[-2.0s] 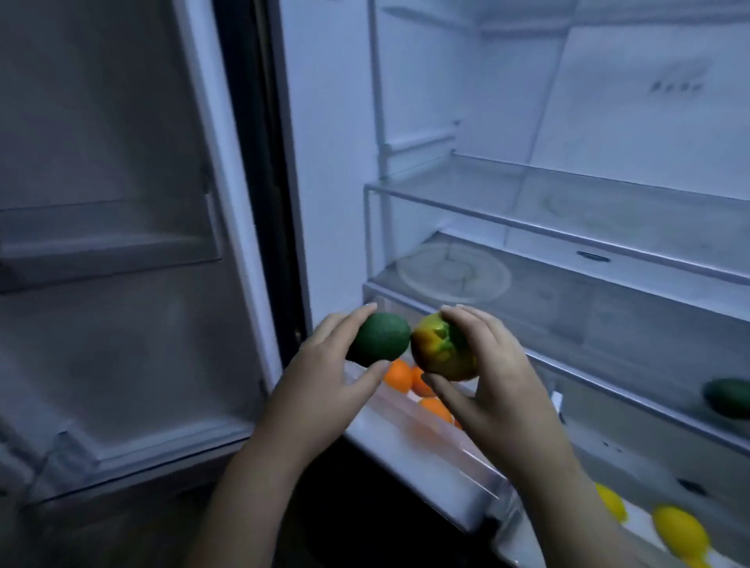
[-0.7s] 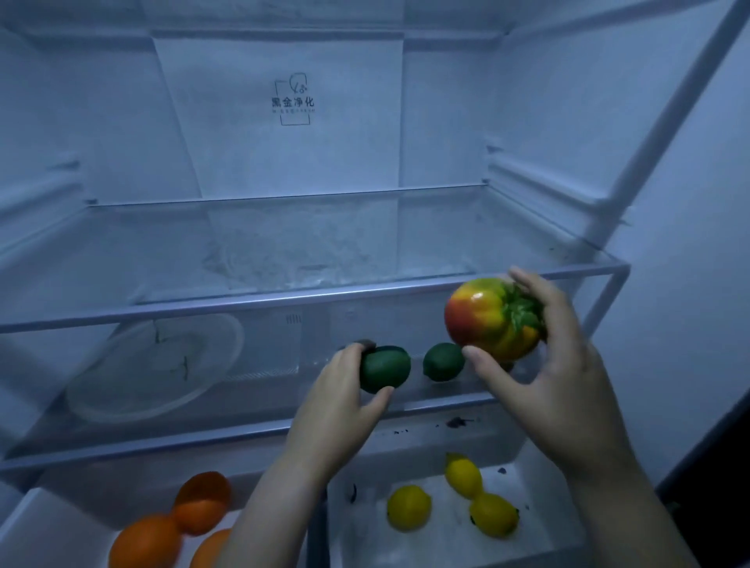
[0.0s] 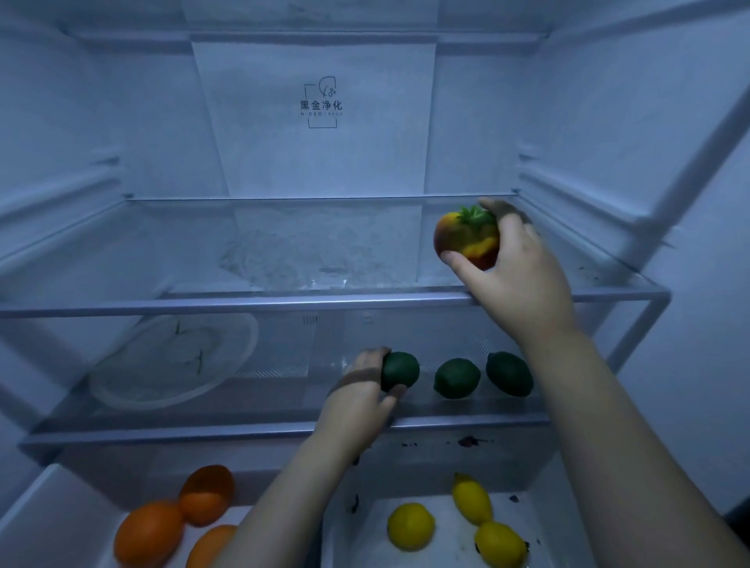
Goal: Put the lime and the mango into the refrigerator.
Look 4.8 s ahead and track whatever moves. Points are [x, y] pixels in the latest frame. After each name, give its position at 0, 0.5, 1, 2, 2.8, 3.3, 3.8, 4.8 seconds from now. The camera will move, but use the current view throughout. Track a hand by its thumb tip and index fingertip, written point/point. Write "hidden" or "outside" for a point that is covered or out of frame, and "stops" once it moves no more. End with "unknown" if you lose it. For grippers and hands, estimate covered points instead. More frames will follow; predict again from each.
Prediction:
clear drawer of oranges: [176, 527] [176, 527] [176, 527] [176, 527] [176, 527] [176, 527] [179, 546] [181, 517]
clear drawer of lemons: [463, 521] [463, 521] [463, 521] [463, 521] [463, 521] [463, 521] outside [472, 538]
left hand: [403, 381]/[391, 342] [404, 384]/[391, 340] [404, 391]/[383, 333] [328, 551]/[303, 460] outside outside outside [274, 546]/[284, 510]
right hand: [447, 251]/[479, 204] [447, 252]/[484, 202] [450, 254]/[503, 195] [398, 489]/[436, 420] outside outside outside [356, 546]/[356, 510]

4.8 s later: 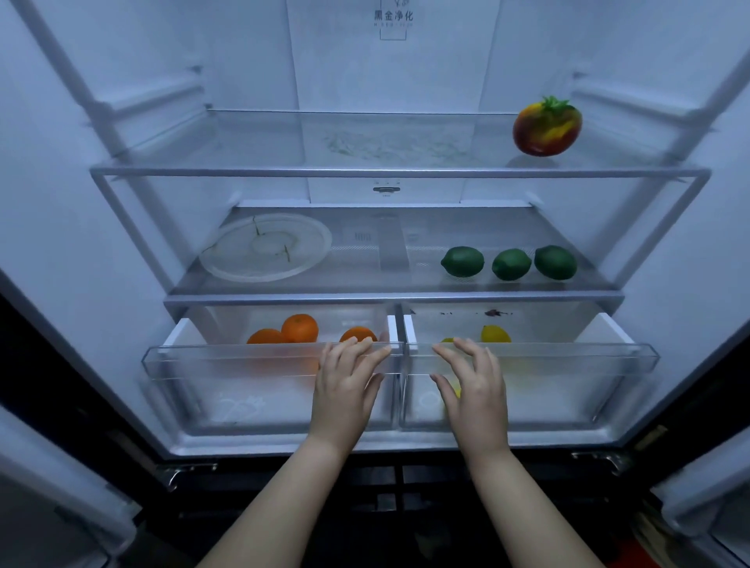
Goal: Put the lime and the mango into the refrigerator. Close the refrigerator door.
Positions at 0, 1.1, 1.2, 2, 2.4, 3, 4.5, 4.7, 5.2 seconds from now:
clear drawer of oranges: [279, 375] [285, 355] [285, 356] [289, 344] [306, 338] stops
clear drawer of lemons: [525, 372] [509, 343] [509, 344] [501, 332] [487, 358] stops
black fridge door with cola bottle: [53, 504] [53, 504] [53, 504] [53, 504] [53, 504] [53, 504] [53, 504] [53, 504] outside
left hand: [378, 371]/[385, 345] [372, 383]/[363, 338] [372, 386]/[362, 338] [367, 374]/[363, 324] [369, 377]/[362, 332] [355, 415]/[327, 373] outside outside outside
right hand: [437, 375]/[439, 348] [435, 382]/[443, 343] [435, 385]/[443, 341] [436, 370]/[436, 323] [433, 378]/[440, 332] [414, 407]/[425, 360] outside outside outside

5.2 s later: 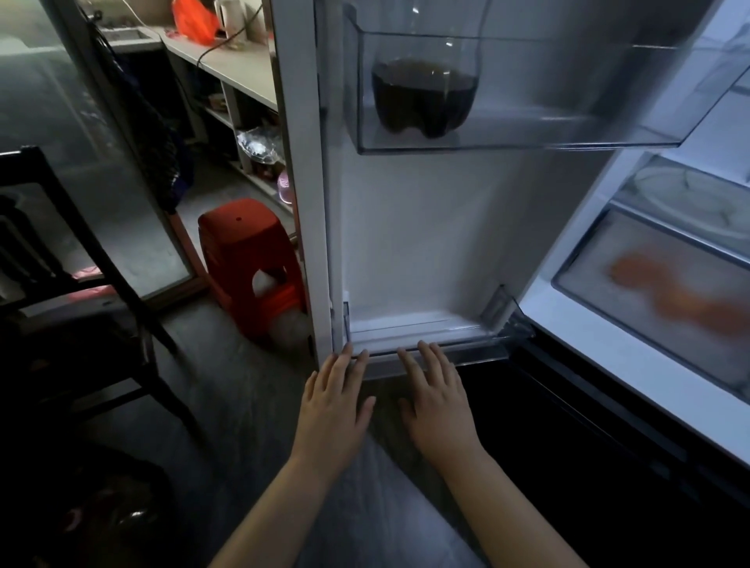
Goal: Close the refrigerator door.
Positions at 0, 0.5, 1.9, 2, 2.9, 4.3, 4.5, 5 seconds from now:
black fridge door with cola bottle: [451, 176] [439, 202] [519, 237] [520, 233] [638, 249] [708, 209] [720, 201] [703, 207]
left hand: [371, 399]/[360, 352] [424, 469]/[412, 408] [515, 564]/[523, 492] outside/[526, 494] outside/[723, 554] outside outside outside
right hand: [398, 395]/[401, 347] [458, 453]/[455, 388] outside/[581, 503] outside/[580, 499] outside outside outside outside

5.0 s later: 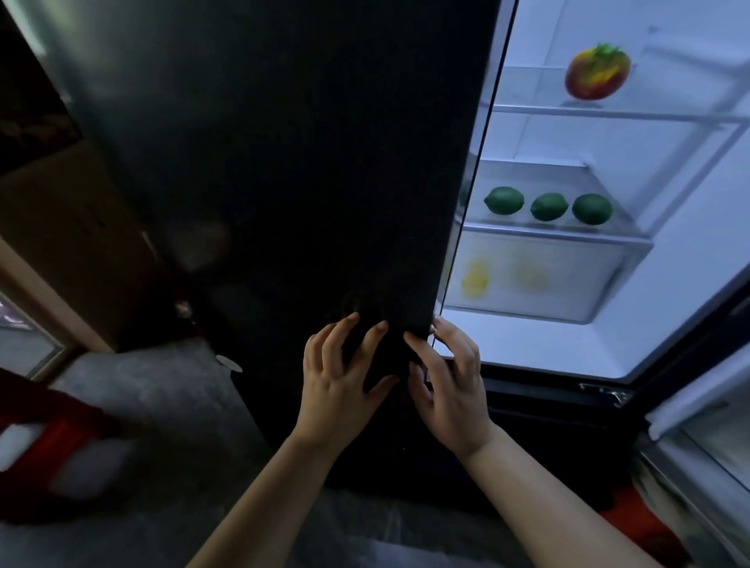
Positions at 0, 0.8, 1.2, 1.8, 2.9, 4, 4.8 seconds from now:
black fridge door with cola bottle: [287, 193] [317, 190] [271, 160] stops
black fridge door with empty shelves: [709, 439] [709, 439] [709, 439] [709, 439] outside outside outside
left hand: [391, 367]/[373, 319] [390, 317]/[399, 280] [420, 339]/[407, 281] outside outside outside outside
right hand: [418, 354]/[413, 326] [433, 297]/[430, 272] [456, 334]/[464, 297] outside outside outside outside

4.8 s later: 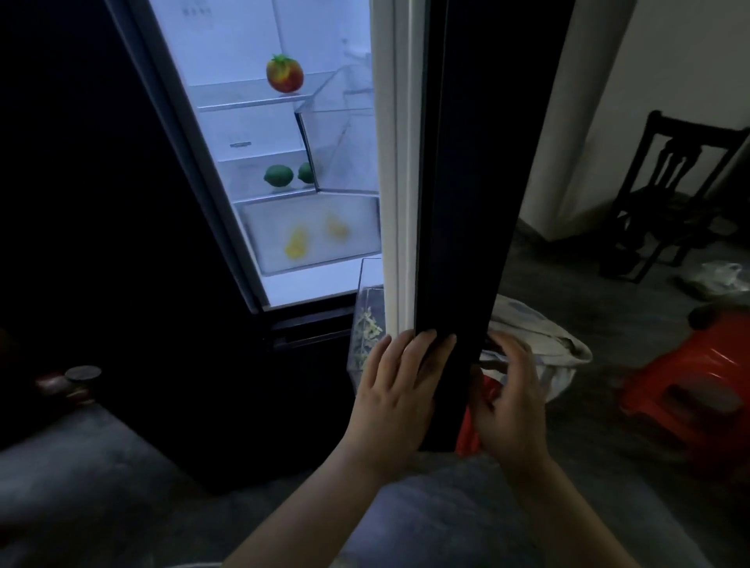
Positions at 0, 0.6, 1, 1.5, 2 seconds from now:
black fridge door with empty shelves: [451, 187] [363, 180] [337, 151] [316, 123] [319, 131]
left hand: [431, 378]/[441, 332] [364, 355]/[339, 320] [286, 320]/[254, 288] [241, 277]/[216, 250] [233, 246]/[221, 215]
right hand: [469, 368]/[490, 331] [381, 366]/[375, 313] [325, 329]/[313, 276] [289, 295]/[278, 246] [284, 270]/[267, 226]

